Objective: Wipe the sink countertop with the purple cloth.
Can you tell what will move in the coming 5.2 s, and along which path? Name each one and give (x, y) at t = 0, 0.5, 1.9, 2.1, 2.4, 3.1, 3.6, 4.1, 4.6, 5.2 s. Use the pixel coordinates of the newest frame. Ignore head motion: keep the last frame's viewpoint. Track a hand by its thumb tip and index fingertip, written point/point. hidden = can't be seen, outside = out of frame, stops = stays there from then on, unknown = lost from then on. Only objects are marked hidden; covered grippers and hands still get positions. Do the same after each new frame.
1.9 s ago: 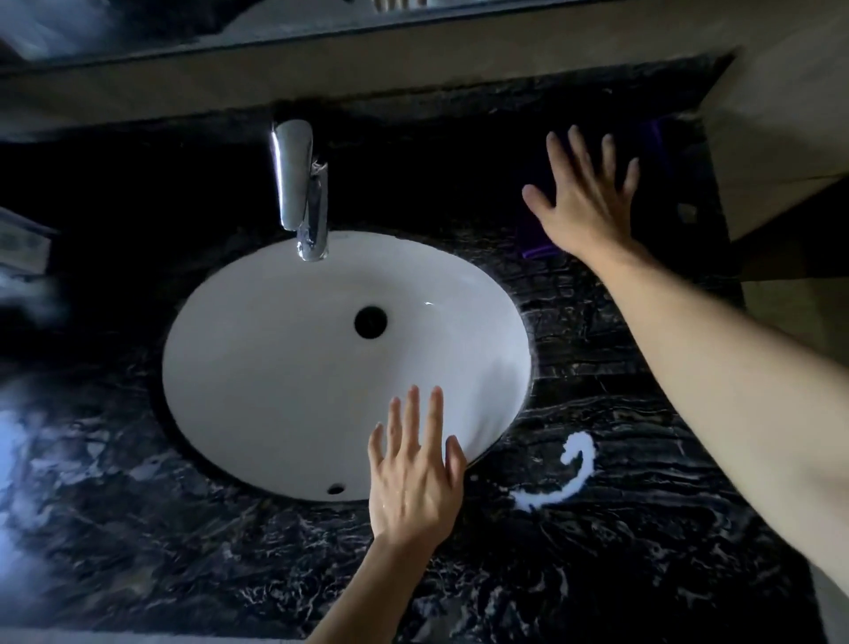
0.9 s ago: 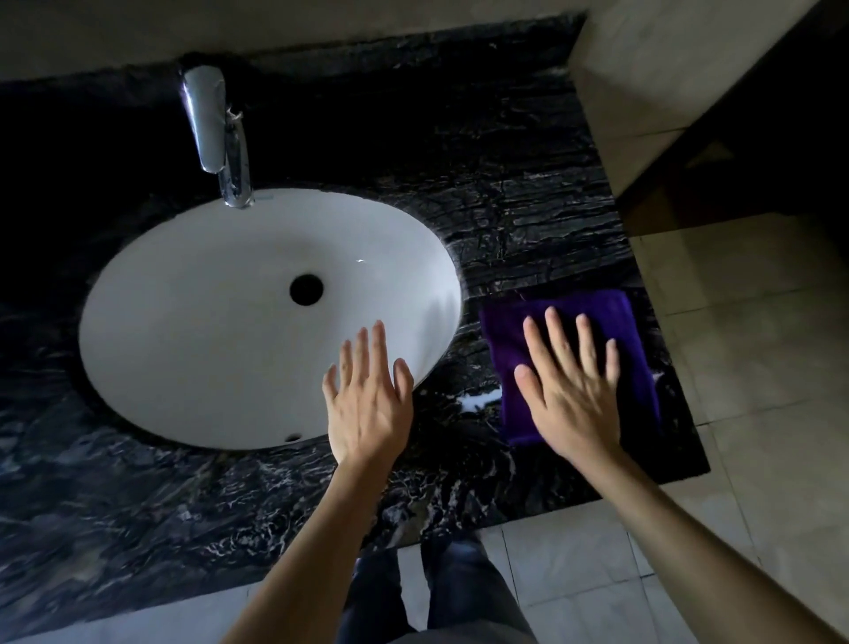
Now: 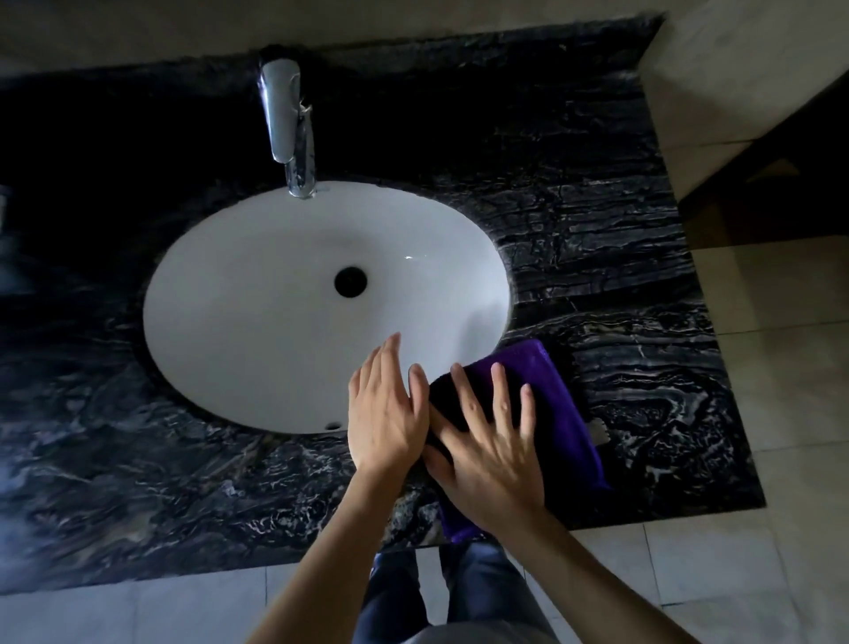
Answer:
purple cloth: (511, 438) (590, 332) (566, 391) (445, 498) (531, 402) (516, 398) (375, 488) (347, 508) (498, 460) (369, 502)
left hand: (413, 365)/(394, 337) (415, 372)/(404, 352) (356, 420)/(351, 441) (357, 414)/(357, 422) (352, 414)/(348, 438) (313, 427)/(306, 441) (273, 428)/(273, 447) (274, 427)/(272, 446) (271, 428)/(272, 445) (141, 444)/(148, 398)
right hand: (429, 444)/(427, 394) (523, 325)/(529, 280) (507, 370)/(529, 328) (385, 474)/(402, 427) (474, 386)/(484, 342) (456, 381)/(469, 344) (316, 481)/(326, 435) (286, 498)/(299, 454) (437, 430)/(461, 386) (312, 520)/(314, 462)

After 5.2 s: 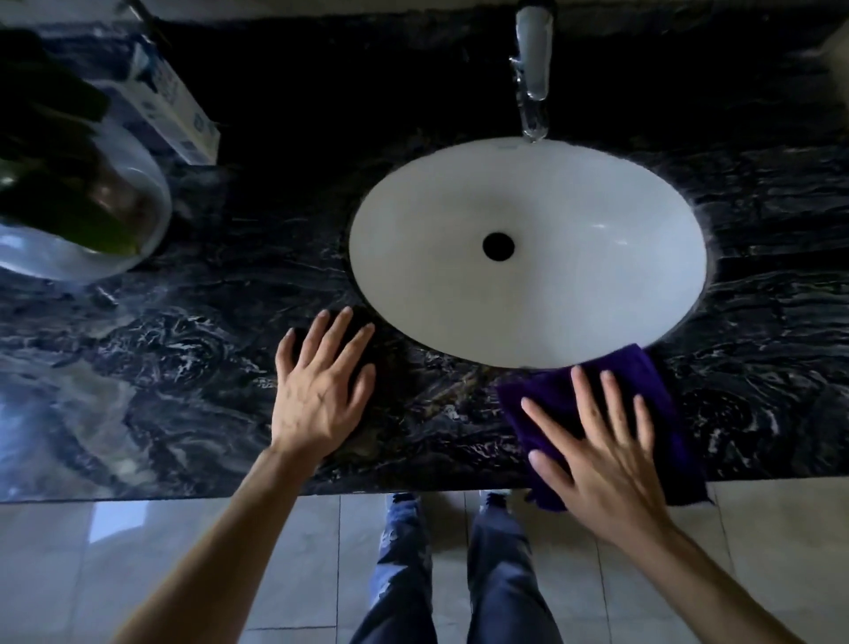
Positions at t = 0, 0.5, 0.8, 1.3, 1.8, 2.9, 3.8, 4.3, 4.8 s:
purple cloth: (604, 432) (445, 407) (440, 405) (428, 406) (367, 415) (248, 325) (281, 264) (273, 301) (300, 287)
left hand: (368, 364)/(363, 325) (357, 359)/(359, 327) (355, 358)/(357, 327) (335, 358)/(335, 328) (150, 397)/(145, 373) (141, 394)/(142, 367) (221, 299)/(209, 284) (226, 303)/(213, 289) (235, 303)/(216, 287)
right hand: (534, 449)/(532, 395) (385, 456)/(355, 411) (382, 450)/(354, 404) (367, 454)/(337, 410) (324, 489)/(285, 435) (205, 372)/(177, 344) (234, 294)/(215, 273) (234, 320)/(208, 302) (270, 326)/(237, 302)

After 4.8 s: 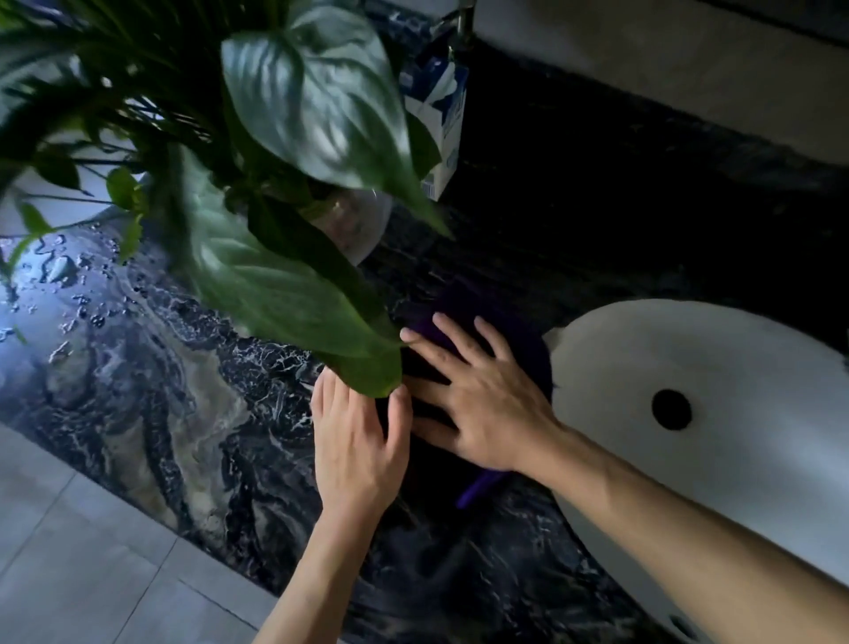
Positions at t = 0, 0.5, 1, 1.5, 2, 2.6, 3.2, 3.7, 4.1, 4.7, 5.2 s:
purple cloth: (467, 392) (560, 230) (559, 188) (545, 207) (558, 301) (739, 270) (751, 273) (605, 214) (737, 268) (468, 358) outside
left hand: (395, 384)/(380, 350) (493, 246)/(455, 210) (498, 254)/(460, 213) (496, 253)/(457, 213) (493, 247)/(458, 213) (568, 206)/(545, 180) (564, 200)/(542, 160) (567, 201)/(543, 160) (564, 202)/(543, 162) (476, 299)/(472, 270) (578, 519)/(571, 460)
right hand: (414, 421)/(391, 371) (492, 215)/(490, 175) (504, 194)/(487, 160) (499, 225)/(474, 194) (497, 321)/(481, 287) (680, 236)/(693, 206) (689, 242)/(692, 207) (558, 203)/(550, 169) (691, 234)/(704, 198) (422, 369)/(440, 304) outside/(586, 615)

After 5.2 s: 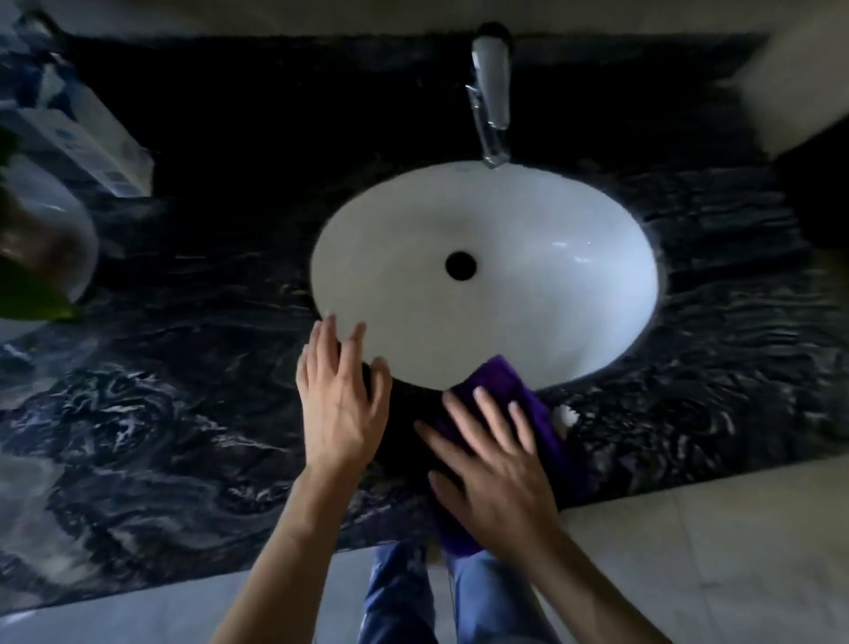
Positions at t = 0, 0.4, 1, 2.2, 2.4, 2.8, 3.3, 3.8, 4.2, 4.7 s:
purple cloth: (499, 454) (743, 373) (743, 335) (780, 425) (844, 387) (831, 393) (752, 276) (741, 337) (701, 197) (812, 303)
left hand: (375, 362)/(359, 330) (527, 402)/(509, 373) (672, 315)/(626, 302) (722, 293)/(671, 283) (727, 293)/(664, 276) (708, 276)/(645, 260) (726, 281)/(662, 259) (699, 287)/(659, 262) (686, 264)/(654, 264) (697, 233)/(655, 244)
right hand: (436, 469)/(424, 424) (696, 348)/(704, 319) (695, 330)/(699, 290) (726, 409)/(730, 370) (802, 354)/(811, 324) (788, 380)/(792, 352) (701, 276)/(702, 240) (681, 339)/(676, 297) (657, 195)/(652, 166) (755, 301)/(748, 264)

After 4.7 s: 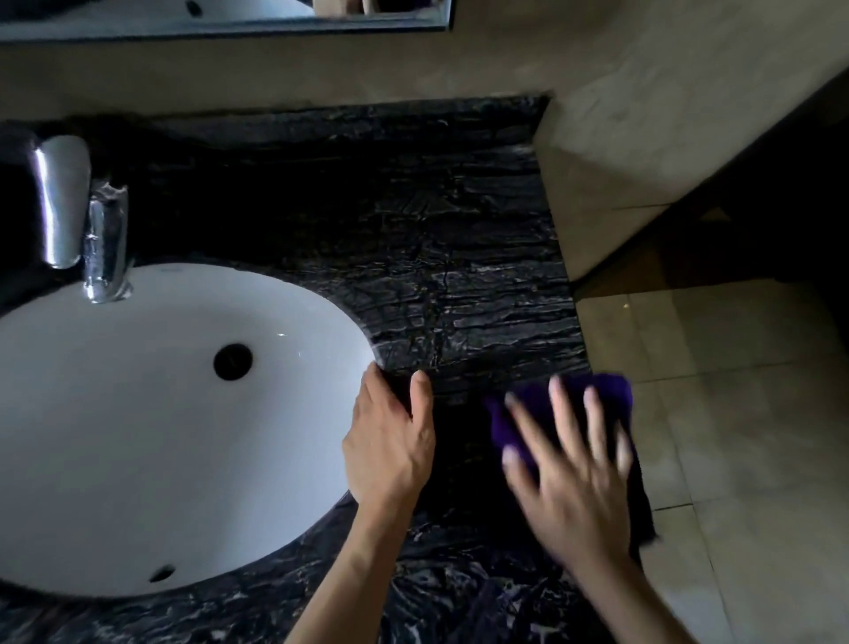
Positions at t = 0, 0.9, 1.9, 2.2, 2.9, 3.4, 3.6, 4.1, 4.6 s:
purple cloth: (570, 465) (413, 287) (549, 492) (543, 371) (425, 356) (311, 237) (248, 230) (317, 228) (402, 235)
left hand: (418, 372)/(393, 371) (386, 372)/(370, 353) (399, 354)/(366, 343) (412, 339)/(374, 342) (186, 344)/(192, 328) (67, 218)/(3, 199) (65, 216)/(5, 199) (66, 217)/outside (66, 217)/outside
right hand: (507, 454)/(511, 399) (353, 301)/(340, 260) (486, 483)/(496, 432) (494, 363)/(504, 317) (370, 362)/(372, 306) (246, 233)/(269, 194) (181, 224)/(201, 196) (266, 214)/(289, 181) (365, 214)/(390, 187)

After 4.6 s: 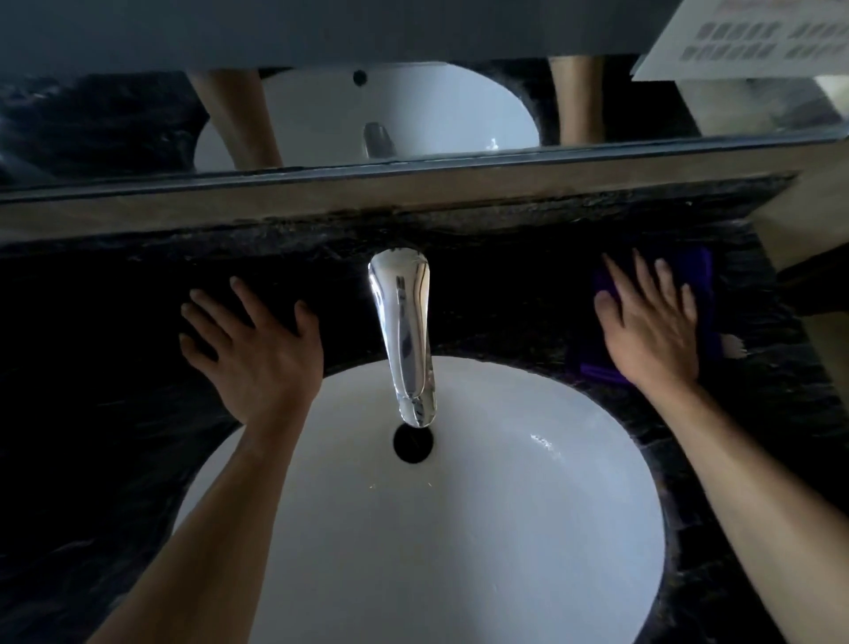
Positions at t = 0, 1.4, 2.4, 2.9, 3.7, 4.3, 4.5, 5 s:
purple cloth: (643, 319) (560, 308) (504, 317) (473, 317) (716, 485) (596, 300) (686, 292) (571, 301)
left hand: (296, 308)/(228, 287) (297, 311)/(229, 289) (296, 312)/(230, 287) (297, 312)/(232, 288) (524, 297)/(467, 335) (508, 317)/(461, 346) (502, 316)/(460, 351) (509, 306)/(454, 345)
right hand: (604, 298)/(612, 264) (515, 304)/(519, 259) (467, 322)/(455, 283) (431, 321)/(424, 279) (677, 493)/(650, 432) (548, 314)/(521, 274) (640, 288)/(627, 242) (519, 321)/(491, 287)

